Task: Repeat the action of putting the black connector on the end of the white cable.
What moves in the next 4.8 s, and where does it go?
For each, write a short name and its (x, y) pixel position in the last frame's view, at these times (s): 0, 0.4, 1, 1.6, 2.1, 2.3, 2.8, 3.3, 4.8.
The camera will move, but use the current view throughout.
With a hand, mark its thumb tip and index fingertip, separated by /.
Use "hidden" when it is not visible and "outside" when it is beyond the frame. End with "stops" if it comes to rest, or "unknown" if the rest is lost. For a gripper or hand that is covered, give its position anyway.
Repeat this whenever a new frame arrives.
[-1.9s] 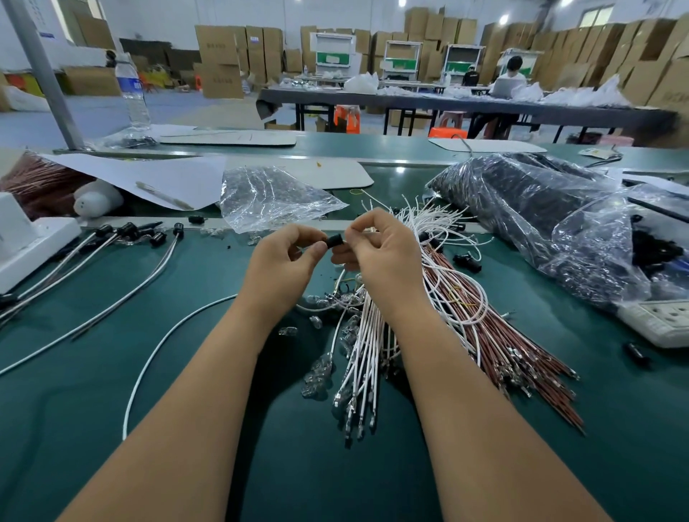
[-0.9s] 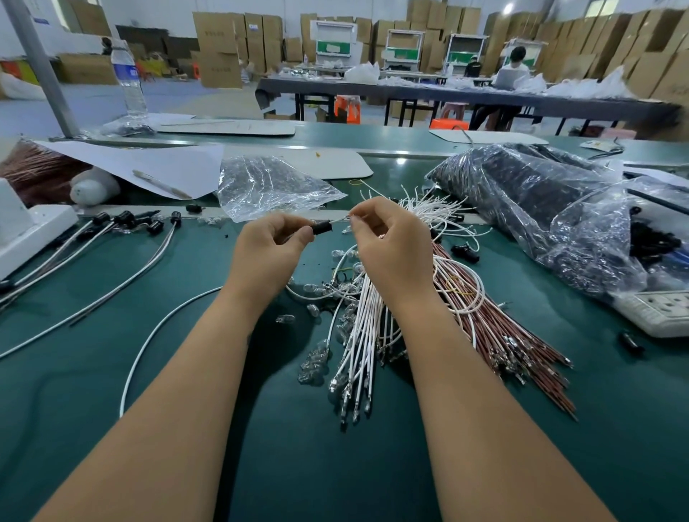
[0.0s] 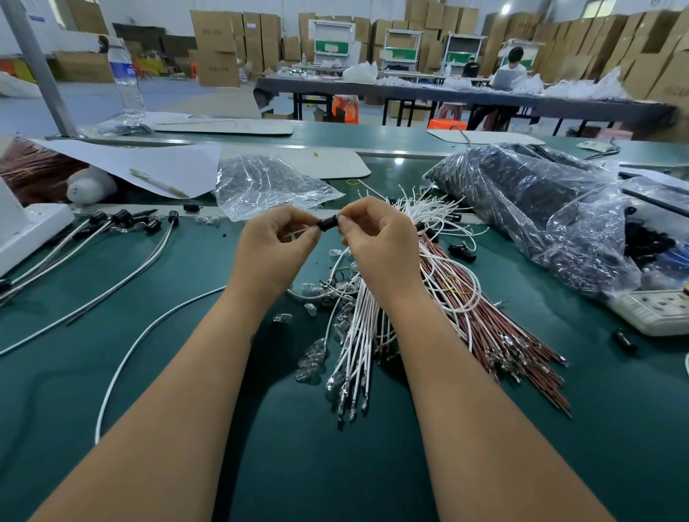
black cylindrical connector: (327, 223) (324, 221) (339, 222) (348, 236) (349, 235) (348, 233) (347, 235) (339, 235) (331, 223)
white cable: (185, 301) (183, 302) (183, 295) (209, 292) (203, 291) (204, 291) (203, 292) (203, 291) (186, 289)
left hand: (318, 230)/(323, 225) (314, 228)/(320, 222) (322, 229)/(337, 219) (343, 232)/(342, 235) (342, 232)/(343, 236) (340, 233)/(341, 235) (338, 233)/(339, 236) (331, 233)/(332, 235) (321, 221)/(322, 225)
right hand: (341, 221)/(337, 223) (336, 221)/(335, 216) (344, 219)/(341, 218) (490, 242)/(480, 244) (440, 257)/(433, 258) (459, 255)/(455, 251) unknown

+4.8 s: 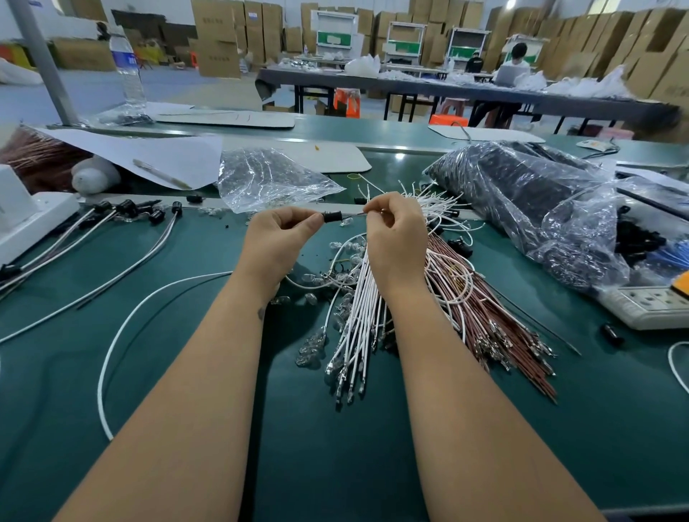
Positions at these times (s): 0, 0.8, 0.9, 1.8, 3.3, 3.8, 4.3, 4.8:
black cylindrical connector: (332, 216) (345, 215) (361, 211) (333, 221) (328, 218) stops
white cable: (192, 278) (211, 267) (208, 244) (192, 258) (184, 260) (184, 261) (187, 265) (191, 267)
brown wire: (357, 213) (319, 217) (308, 212) (304, 223) (232, 257) (228, 264) (228, 272) (230, 274)
left hand: (323, 215)/(323, 218) (321, 217)/(326, 215) (291, 212)/(295, 209) (302, 225)/(312, 218) (317, 224)/(322, 223) (313, 227)/(319, 231) (320, 228)/(324, 234) (315, 224)/(322, 227)
right hand: (373, 214)/(361, 210) (351, 217)/(345, 206) (370, 215)/(364, 204) (341, 224)/(334, 218) (345, 205)/(343, 215) (344, 215)/(341, 216) (345, 219)/(339, 216) (340, 222)/(330, 214)

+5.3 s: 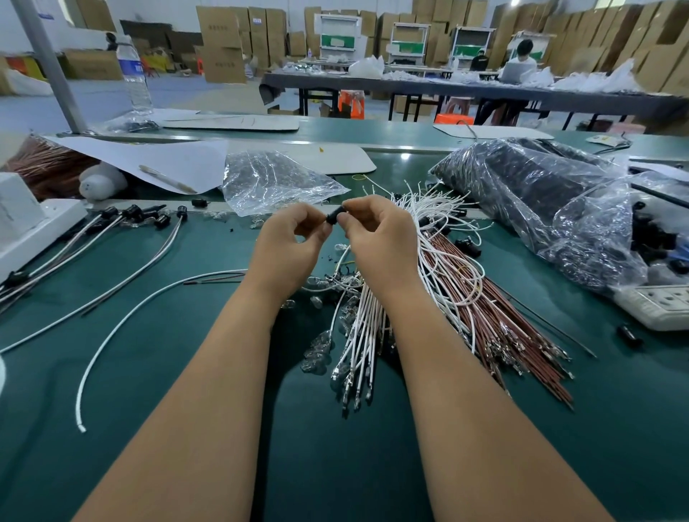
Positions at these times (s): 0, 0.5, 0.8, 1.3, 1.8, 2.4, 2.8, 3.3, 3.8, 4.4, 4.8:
black cylindrical connector: (335, 215) (340, 215) (295, 206) (318, 226) (333, 230) (340, 228) (340, 228) (336, 231) (338, 232) (344, 213) (258, 220)
white cable: (202, 276) (195, 277) (170, 271) (183, 271) (195, 270) (199, 268) (199, 270) (195, 269) (197, 271) (177, 276) (7, 339)
brown wire: (235, 277) (228, 278) (215, 269) (232, 272) (239, 270) (241, 268) (239, 271) (234, 271) (234, 272) (311, 221) (98, 301)
left hand: (328, 224)/(330, 228) (326, 230)/(339, 222) (285, 216)/(292, 213) (308, 233)/(314, 236) (325, 235)/(330, 240) (331, 234)/(335, 237) (329, 233)/(333, 233) (326, 234)/(330, 234) (330, 235)/(331, 236) (298, 227)/(303, 233) (167, 222)/(154, 175)
right hand: (342, 216)/(341, 207) (333, 223)/(337, 219) (351, 231)/(335, 218) (341, 252)/(325, 246) (357, 221)/(354, 221) (353, 211)/(359, 219) (355, 214)/(354, 222) (348, 221)/(348, 230) (347, 222)/(347, 233) (357, 206)/(353, 207) (377, 217)/(373, 210)

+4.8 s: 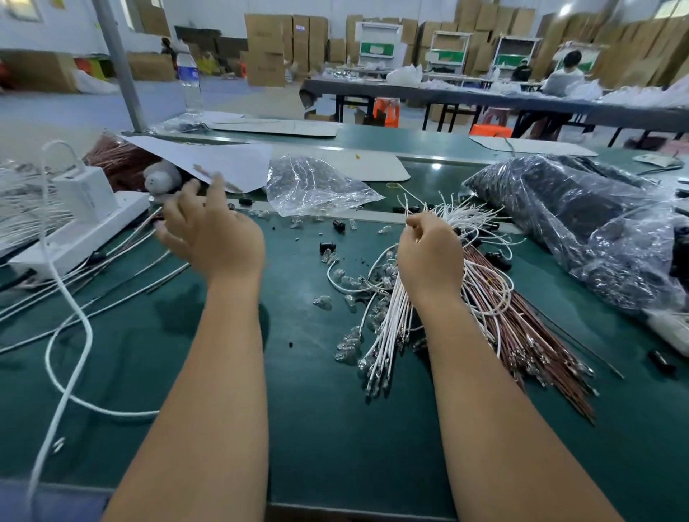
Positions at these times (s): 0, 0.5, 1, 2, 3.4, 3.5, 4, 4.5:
black cylindrical connector: (301, 222) (189, 224) stops
black cylindrical connector: hidden hidden hidden hidden (359, 222) (359, 222) (358, 227) (372, 230)
white cable: hidden hidden hidden (396, 202) (491, 341) (494, 343) (499, 350) (500, 352)
left hand: (224, 219)/(215, 176) (364, 251)/(378, 248) (340, 223)/(363, 177) (300, 189)/(305, 212) (356, 230)/(355, 214) (357, 231)/(357, 215) (361, 237)/(357, 211) (365, 236)/(361, 209)
right hand: (412, 226)/(408, 219) (424, 260)/(421, 259) (405, 230)/(389, 215) (421, 229)/(407, 212) (396, 224)/(382, 215) (393, 225)/(381, 217) (382, 231)/(371, 224) (376, 234)/(371, 224)

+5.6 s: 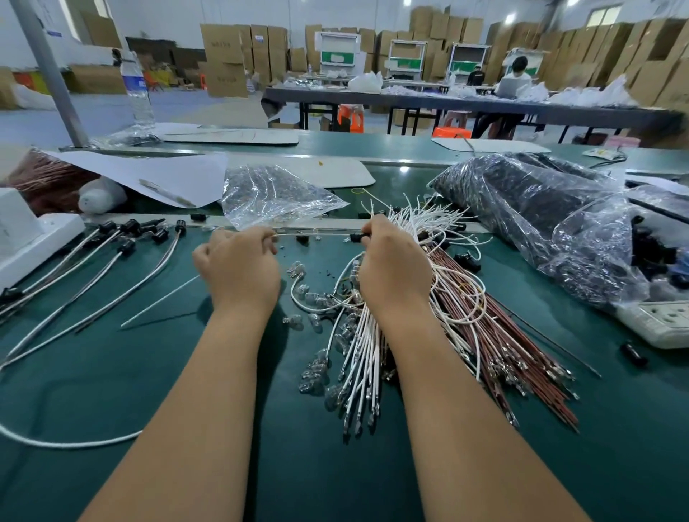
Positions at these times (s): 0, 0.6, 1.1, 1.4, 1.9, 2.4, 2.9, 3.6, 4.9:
black cylindrical connector: (356, 237) (342, 246) (321, 240) (326, 242) (332, 240) (337, 240) (339, 235) (341, 229) (330, 241)
white cable: (296, 235) (210, 283) (186, 298) (186, 299) (187, 301) (187, 304) (184, 307) (187, 313) (174, 326)
left hand: (256, 236)/(274, 237) (283, 241)/(292, 240) (306, 238)/(318, 235) (313, 240)/(320, 240) (319, 239)/(325, 243) (324, 242)/(327, 244) (333, 237)/(339, 236) (331, 230)/(335, 232) (319, 237)/(319, 243)
right hand: (378, 242)/(366, 235) (359, 245)/(352, 240) (347, 241)/(342, 234) (353, 232)/(345, 228) (353, 225)/(349, 228) (349, 231)/(346, 235) (337, 233)/(335, 235) (465, 265)/(462, 261) (358, 238)/(349, 235)

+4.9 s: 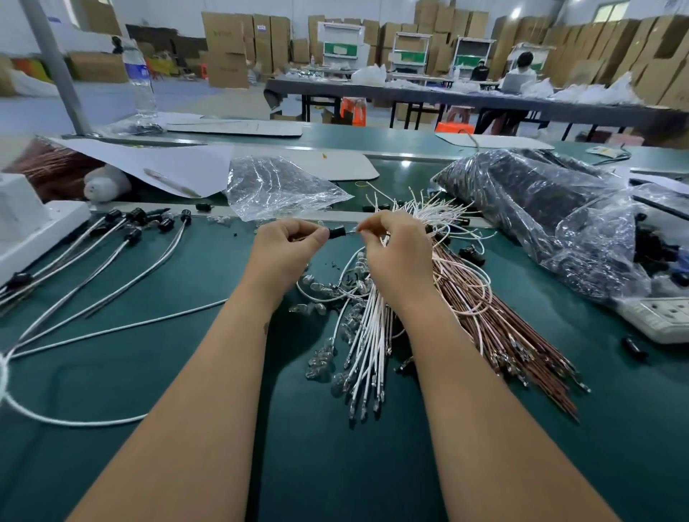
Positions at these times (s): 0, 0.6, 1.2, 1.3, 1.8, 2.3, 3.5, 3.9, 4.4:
black cylindrical connector: (337, 232) (350, 238) (345, 229) (344, 234) (355, 229) (335, 230) (342, 231) stops
white cable: (183, 313) (188, 310) (193, 308) (199, 302) (201, 275) (195, 297) (195, 299) stops
brown wire: (353, 231) (408, 365) (318, 235) (317, 235) (330, 228) (238, 278) (238, 283) stops
left hand: (326, 228)/(326, 234) (343, 232)/(342, 237) (336, 232)/(340, 230) (335, 236)/(336, 235) (317, 236)/(327, 208) (324, 237)/(331, 222) (329, 238)/(333, 243) (338, 240)/(340, 245) (335, 235)/(334, 242)
right hand: (365, 229)/(356, 227) (374, 240)/(358, 199) (365, 236)/(353, 209) (350, 236)/(345, 225) (361, 229)/(353, 231) (370, 238)/(357, 231) (365, 227)/(359, 225) (363, 229)/(359, 229) (360, 232)/(350, 228)

